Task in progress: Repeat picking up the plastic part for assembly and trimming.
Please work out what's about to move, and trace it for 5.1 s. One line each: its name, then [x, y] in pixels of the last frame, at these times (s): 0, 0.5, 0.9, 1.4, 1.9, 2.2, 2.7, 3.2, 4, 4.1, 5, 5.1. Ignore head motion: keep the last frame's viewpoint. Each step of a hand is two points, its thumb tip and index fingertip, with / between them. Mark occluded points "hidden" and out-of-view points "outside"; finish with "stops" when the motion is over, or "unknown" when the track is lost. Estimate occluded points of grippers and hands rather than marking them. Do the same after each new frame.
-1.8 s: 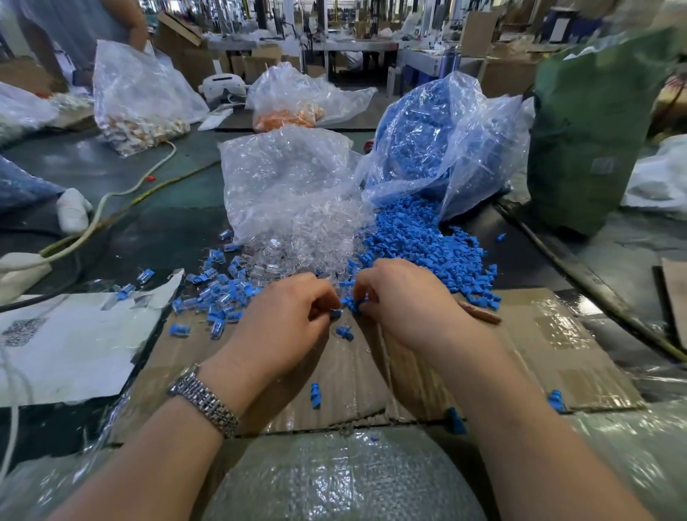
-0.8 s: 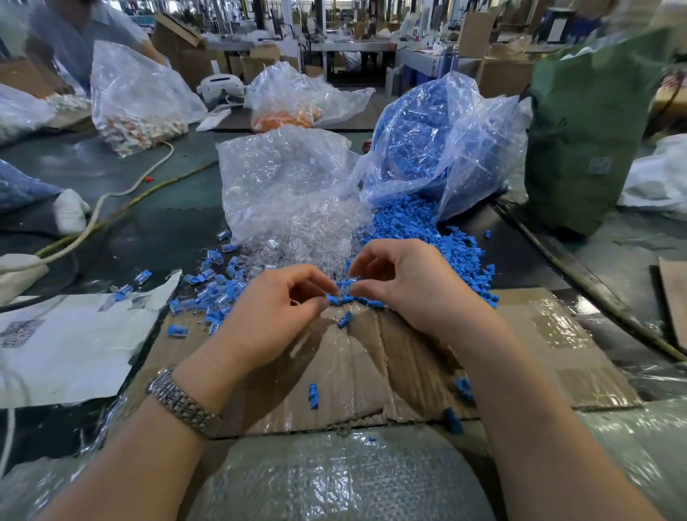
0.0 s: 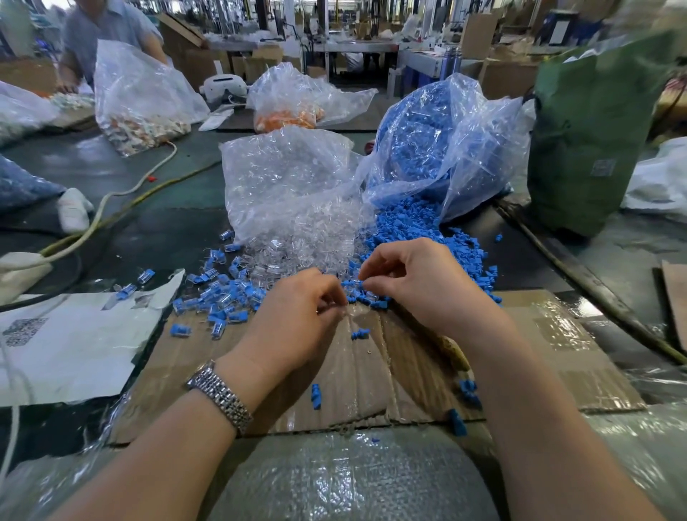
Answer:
pliers with taped handle: [449, 348] [449, 348] [449, 348] [449, 348] [401, 292] [400, 269] [373, 297] [378, 297] [404, 289] [402, 291] [430, 344] [430, 344]
small blue plastic part: [357, 283] [345, 270] [343, 271] [341, 272] [327, 260] [317, 249] [322, 254] [313, 247] hidden hidden hidden hidden
small clear plastic cap: hidden [334, 270] [334, 268] [332, 271] [319, 261] [309, 251] [316, 257] [308, 250] hidden hidden hidden hidden
left hand: [346, 306]/[345, 300] [334, 289]/[342, 268] [334, 288]/[342, 268] [332, 288]/[338, 269] [319, 275]/[324, 260] [310, 265]/[313, 248] [316, 268]/[319, 249] [310, 260]/[309, 246] [331, 301]/[337, 300] [330, 303]/[336, 300] [332, 319]/[332, 304] [331, 309]/[331, 300]
right hand: [364, 284]/[361, 281] [355, 268]/[346, 263] [350, 272]/[347, 268] [347, 277]/[344, 270] [397, 304]/[425, 305] [375, 274]/[387, 299] [339, 287]/[349, 319] [341, 274]/[370, 313] [378, 308]/[415, 285] [378, 305]/[414, 284] [362, 313]/[365, 307] [363, 311]/[365, 302]

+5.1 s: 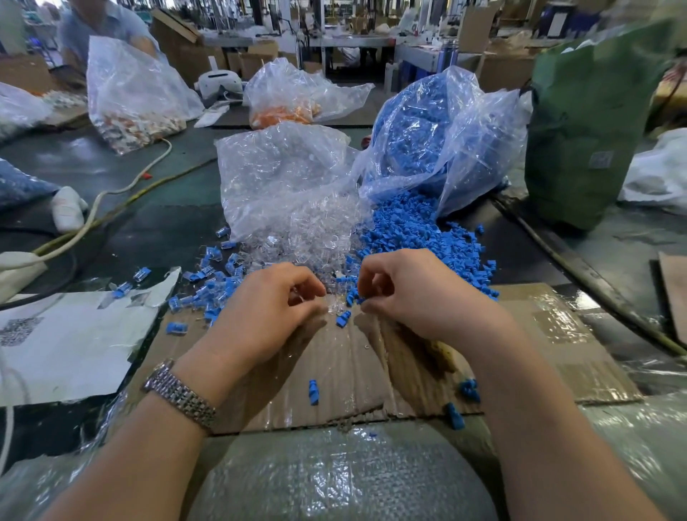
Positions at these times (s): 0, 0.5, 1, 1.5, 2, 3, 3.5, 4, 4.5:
pliers with taped handle: [440, 352] [440, 352] [440, 352] [440, 352] [401, 296] [368, 289] [402, 268] [389, 282] [402, 301]
small blue plastic part: hidden [343, 264] [337, 266] [337, 268] [324, 253] [315, 248] hidden hidden hidden
small clear plastic cap: [321, 302] [330, 276] [328, 265] [329, 267] [315, 255] [308, 250] hidden hidden hidden
left hand: [328, 305]/[328, 295] [319, 287]/[331, 271] [326, 281]/[337, 264] [328, 283]/[339, 267] [313, 266]/[323, 250] [309, 259]/[316, 242] [238, 266]/[248, 264] [341, 298]/[342, 283] [324, 291]/[322, 264]
right hand: [360, 305]/[362, 297] [348, 261]/[348, 258] [347, 269]/[341, 263] [344, 272]/[344, 267] [384, 307]/[421, 302] [326, 277]/[349, 316] [379, 274]/[412, 282] [365, 303]/[395, 269] [354, 311]/[342, 310]

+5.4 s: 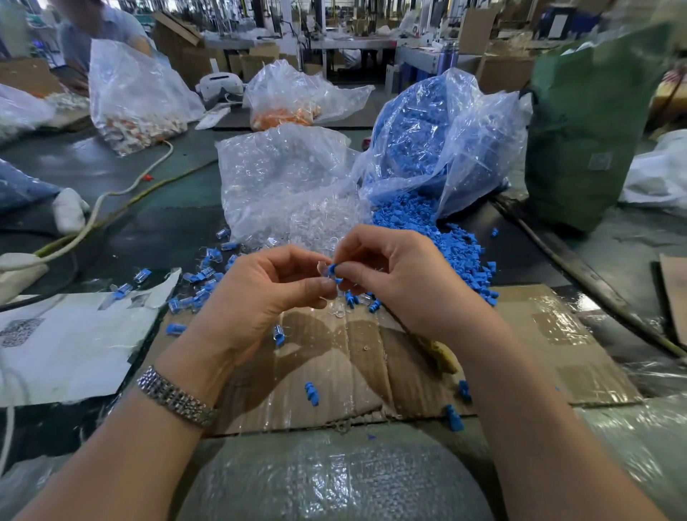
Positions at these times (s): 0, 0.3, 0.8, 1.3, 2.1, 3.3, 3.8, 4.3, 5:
pliers with taped handle: [436, 350] [436, 350] [396, 281] [366, 290] [374, 282] hidden [416, 321] stops
small blue plastic part: [332, 270] [332, 270] [320, 254] [313, 249] [296, 245] hidden hidden hidden hidden
small clear plastic cap: [323, 269] [323, 269] [311, 257] [306, 253] [291, 248] hidden hidden hidden hidden
small blue plastic part: hidden hidden hidden hidden hidden [368, 309] [347, 256] [330, 270] [332, 261]
small clear plastic cap: hidden hidden hidden hidden hidden [328, 288] [323, 265] stops
left hand: [331, 294]/[332, 271] [326, 284]/[334, 269] [314, 269]/[321, 253] [306, 263]/[313, 247] [296, 258]/[296, 241] [329, 291]/[336, 283] [314, 269]/[327, 261] [320, 266]/[334, 267] [323, 273]/[331, 263]
right hand: [340, 270]/[338, 272] [338, 272]/[338, 269] [395, 300]/[418, 305] [341, 297]/[346, 321] [344, 265]/[372, 303] [366, 301]/[361, 297] [352, 253]/[340, 247] [338, 266]/[336, 264] [346, 246]/[358, 237]

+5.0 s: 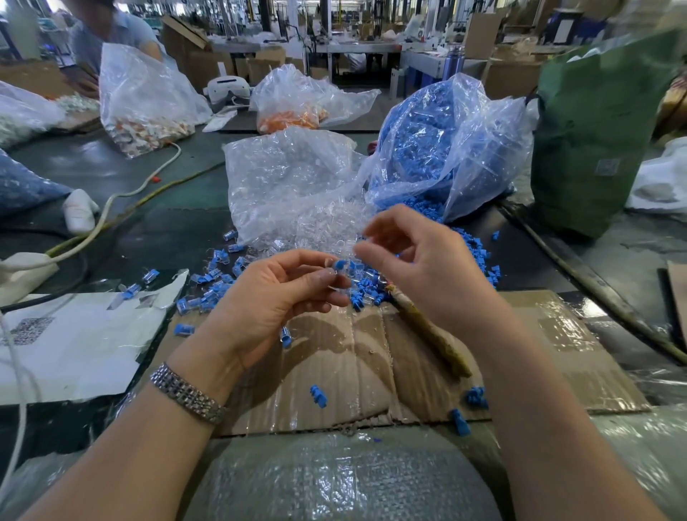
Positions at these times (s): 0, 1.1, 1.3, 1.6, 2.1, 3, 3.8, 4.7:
pliers with taped handle: [427, 329] [380, 290] [377, 290] [377, 290] [375, 288] [408, 280] [483, 322] hidden
small blue plastic part: [339, 264] [321, 246] [326, 251] [323, 247] [327, 248] hidden hidden hidden
small clear plastic cap: [330, 265] [314, 251] [316, 252] [316, 251] [321, 253] hidden hidden hidden
left hand: [330, 276]/[338, 266] [313, 260]/[320, 246] [317, 262]/[325, 247] [313, 259]/[322, 244] [319, 262]/[327, 248] [294, 287]/[287, 288] [319, 291]/[320, 280] [325, 292]/[329, 274]
right hand: [353, 249]/[365, 241] [353, 295]/[353, 320] [346, 292]/[351, 320] [344, 291]/[348, 317] [337, 280]/[355, 321] [392, 291]/[428, 283] [345, 296]/[352, 288] [361, 282]/[362, 278]

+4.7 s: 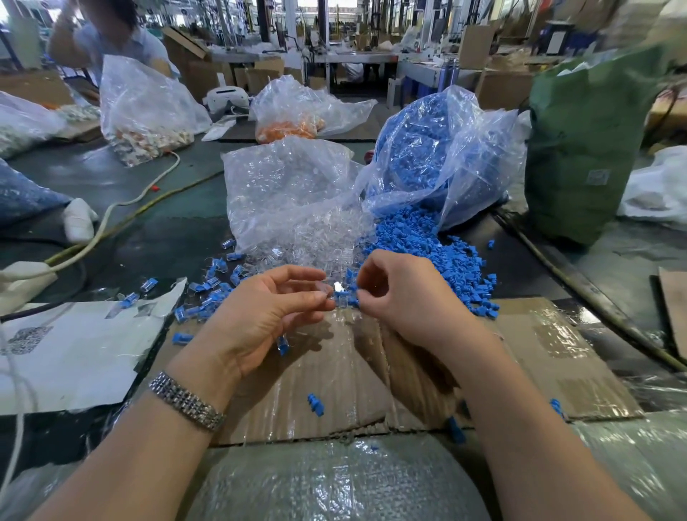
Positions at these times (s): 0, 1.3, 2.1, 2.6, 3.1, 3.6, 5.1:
pliers with taped handle: hidden [405, 311] [371, 301] [364, 304] [368, 302] [366, 306] hidden
small blue plastic part: hidden [329, 277] [319, 262] [322, 268] [324, 269] [318, 266] hidden
small clear plastic cap: [326, 288] [320, 279] [313, 266] [316, 272] [315, 270] [311, 265] hidden
left hand: [322, 301]/[326, 283] [319, 293]/[329, 274] [314, 279]/[319, 262] [321, 280]/[324, 264] [319, 283]/[324, 268] [315, 278]/[318, 262] [334, 315]/[346, 312]
right hand: [357, 290]/[358, 287] [390, 319]/[425, 312] [344, 308]/[349, 328] [330, 296]/[356, 337] [336, 295]/[357, 336] [335, 283]/[352, 333] [373, 302]/[365, 297]

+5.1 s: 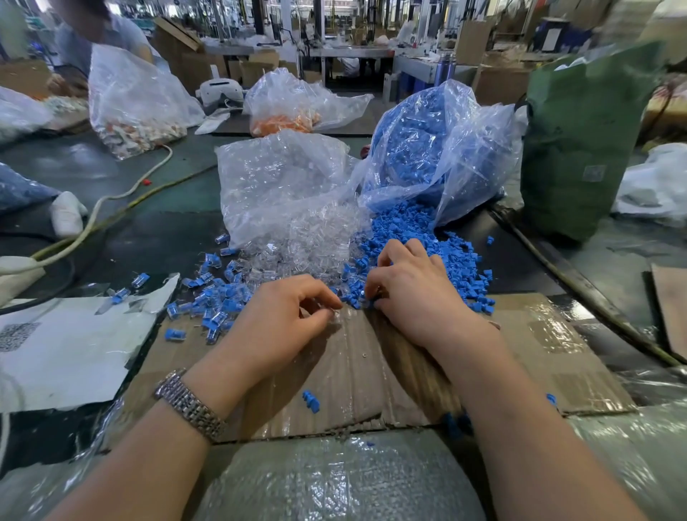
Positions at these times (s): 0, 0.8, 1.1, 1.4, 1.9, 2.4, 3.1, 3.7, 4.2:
pliers with taped handle: hidden [433, 350] [433, 350] [428, 338] [422, 325] [395, 280] [363, 291] [357, 294] [400, 290]
small blue plastic part: hidden [342, 273] [335, 276] [331, 279] [327, 271] [320, 262] [316, 255] [317, 258] hidden
small clear plastic cap: hidden [327, 281] [325, 277] [324, 278] [316, 271] [311, 265] [309, 258] [310, 260] hidden
left hand: [330, 311]/[342, 307] [322, 292]/[334, 275] [324, 291]/[335, 272] [325, 291]/[334, 275] [318, 283]/[327, 271] [310, 276]/[317, 263] [308, 267]/[316, 251] [311, 268]/[316, 254] [259, 278]/[266, 267]
right hand: [369, 298]/[361, 293] [346, 273]/[342, 270] [341, 277]/[339, 274] [338, 281]/[336, 277] [365, 293]/[408, 272] [395, 293]/[418, 307] [337, 298]/[354, 317] [323, 281]/[350, 319] [389, 303]/[417, 290]

